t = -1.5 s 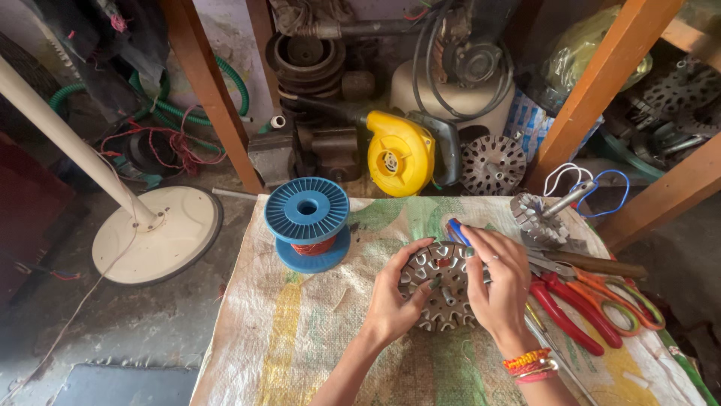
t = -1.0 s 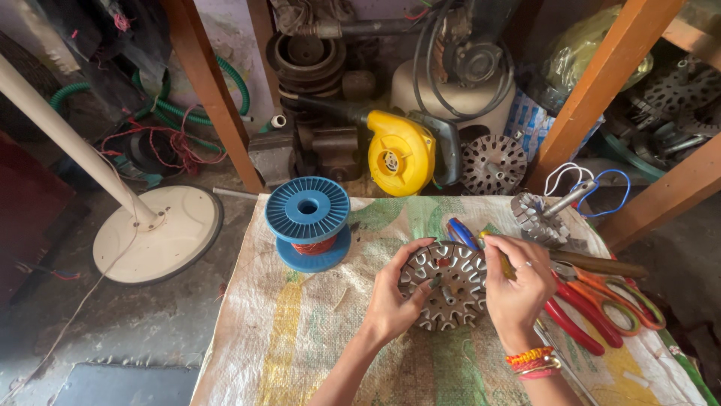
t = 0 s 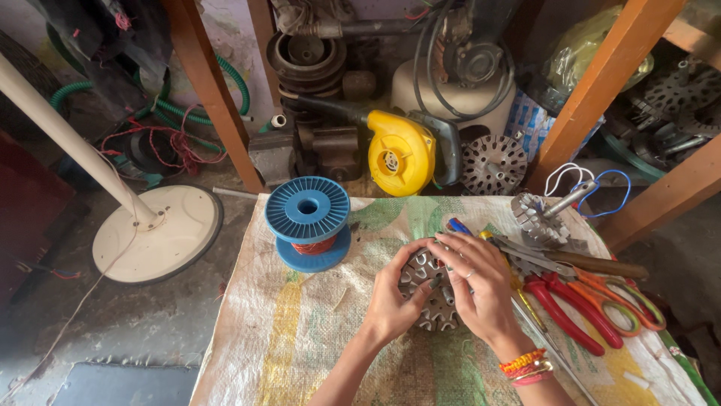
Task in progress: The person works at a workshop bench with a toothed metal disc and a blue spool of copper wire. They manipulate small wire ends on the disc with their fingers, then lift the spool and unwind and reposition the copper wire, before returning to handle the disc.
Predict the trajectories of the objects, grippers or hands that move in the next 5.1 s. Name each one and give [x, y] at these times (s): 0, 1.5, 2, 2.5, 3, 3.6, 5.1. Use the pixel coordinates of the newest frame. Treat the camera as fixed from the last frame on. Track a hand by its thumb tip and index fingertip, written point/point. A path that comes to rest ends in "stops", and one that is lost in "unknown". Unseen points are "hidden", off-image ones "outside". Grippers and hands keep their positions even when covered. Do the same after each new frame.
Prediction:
left hand: [431, 288]/[429, 241] [421, 263]/[418, 245] [427, 276]/[416, 246] [426, 278]/[430, 251] [424, 280]/[435, 252] [427, 279]/[422, 234] [429, 286]/[430, 241]
right hand: [452, 265]/[435, 245] [439, 276]/[429, 257] [447, 278]/[443, 226] [447, 280]/[443, 225] [444, 283]/[441, 226] [443, 283]/[436, 228] [493, 257]/[506, 209]

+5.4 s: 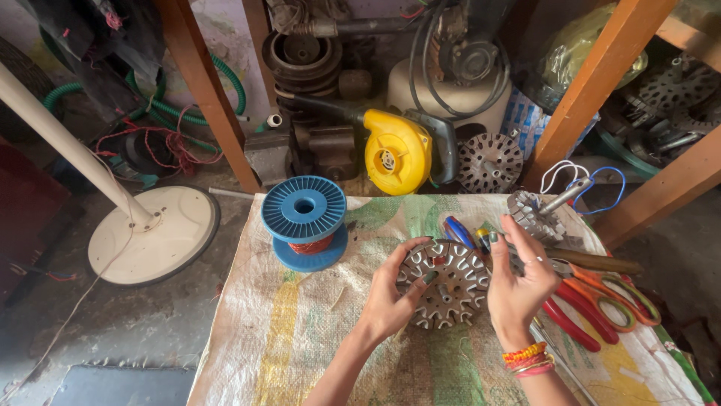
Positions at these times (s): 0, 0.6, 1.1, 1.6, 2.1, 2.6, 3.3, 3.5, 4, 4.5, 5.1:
right hand: [499, 240]/[509, 217] [513, 241]/[517, 231] [531, 238]/[535, 225] [538, 237]/[538, 229] [521, 232]/[533, 213] [456, 265]/[458, 256] [443, 266]/[437, 257] [451, 264]/[442, 252] [444, 265]/[439, 239] [456, 253]/[460, 214] [483, 249]/[503, 215]

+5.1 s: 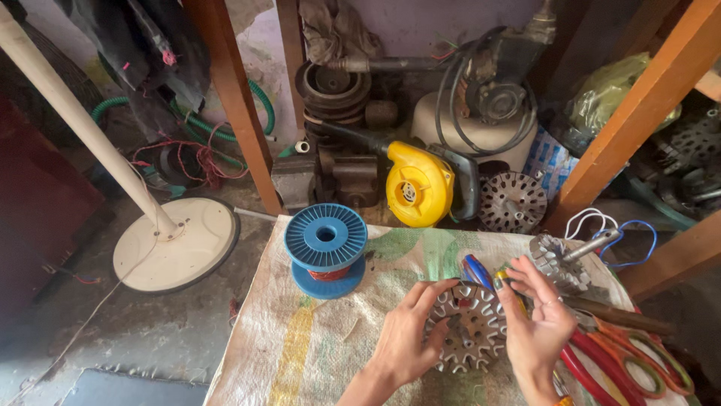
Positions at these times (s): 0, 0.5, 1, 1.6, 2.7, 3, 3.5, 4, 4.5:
toothed metal stator disc: [466, 328] [453, 322] stops
left hand: [442, 328]/[453, 280] [432, 321]/[444, 274] [432, 319]/[440, 270] [434, 322]/[442, 274] [435, 321]/[456, 293] [434, 320]/[451, 276] [434, 326]/[436, 263] [437, 324]/[439, 273] [437, 325]/[440, 272]
right hand: [501, 288]/[524, 255] [465, 294]/[458, 268] [467, 290]/[459, 265] [483, 292]/[481, 278] [484, 297]/[476, 289] [478, 297]/[472, 280] [465, 303]/[464, 263] [497, 286]/[511, 247] [495, 282]/[506, 247]

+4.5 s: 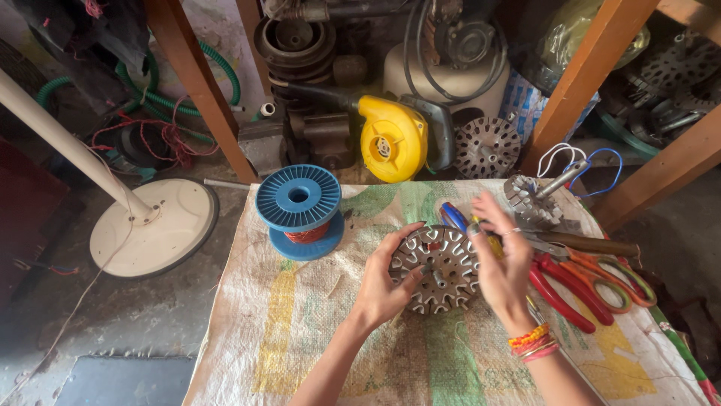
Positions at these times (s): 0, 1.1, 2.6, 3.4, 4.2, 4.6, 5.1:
left hand: [421, 275]/[420, 225] [419, 276]/[418, 223] [415, 277]/[425, 223] [420, 277]/[419, 229] [419, 279]/[420, 242] [417, 281]/[422, 254] [415, 282]/[423, 248]
right hand: [474, 229]/[483, 193] [475, 236]/[480, 222] [472, 244]/[466, 233] [472, 236]/[472, 207] [444, 247]/[440, 213] [437, 249]/[435, 213] [438, 258]/[431, 220]

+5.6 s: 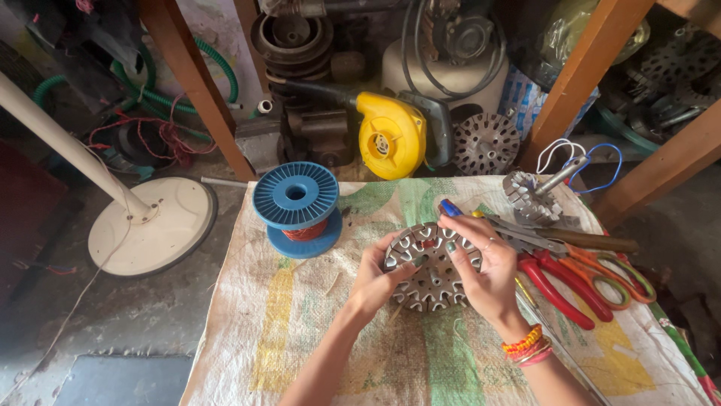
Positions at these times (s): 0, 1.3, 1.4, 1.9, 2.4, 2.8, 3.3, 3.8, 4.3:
left hand: [417, 269]/[419, 235] [418, 267]/[411, 217] [419, 268]/[409, 215] [416, 278]/[413, 231] [420, 276]/[414, 230] [421, 276]/[419, 234] [422, 276]/[419, 235] [422, 278]/[422, 220] [422, 276]/[423, 226]
right hand: [450, 246]/[444, 219] [453, 244]/[444, 236] [455, 241]/[446, 234] [476, 232]/[470, 218] [483, 229]/[482, 210] [449, 237]/[445, 207] [449, 238]/[445, 208] [461, 230]/[460, 200] [462, 242]/[473, 200]

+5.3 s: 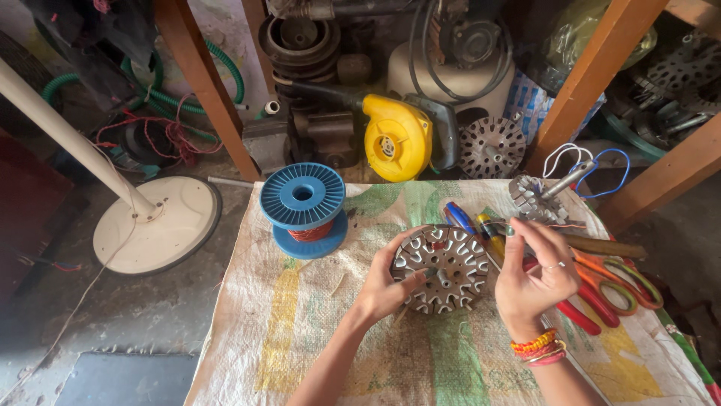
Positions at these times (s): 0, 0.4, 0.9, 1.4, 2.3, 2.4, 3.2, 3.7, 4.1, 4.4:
right hand: [518, 229]/[520, 217] [533, 221]/[537, 208] [454, 246]/[452, 219] [456, 253]/[441, 223] [459, 265]/[450, 209] [459, 267]/[449, 210] [457, 266]/[441, 217] [457, 263]/[454, 205] [463, 256]/[462, 200] [472, 255]/[476, 193]

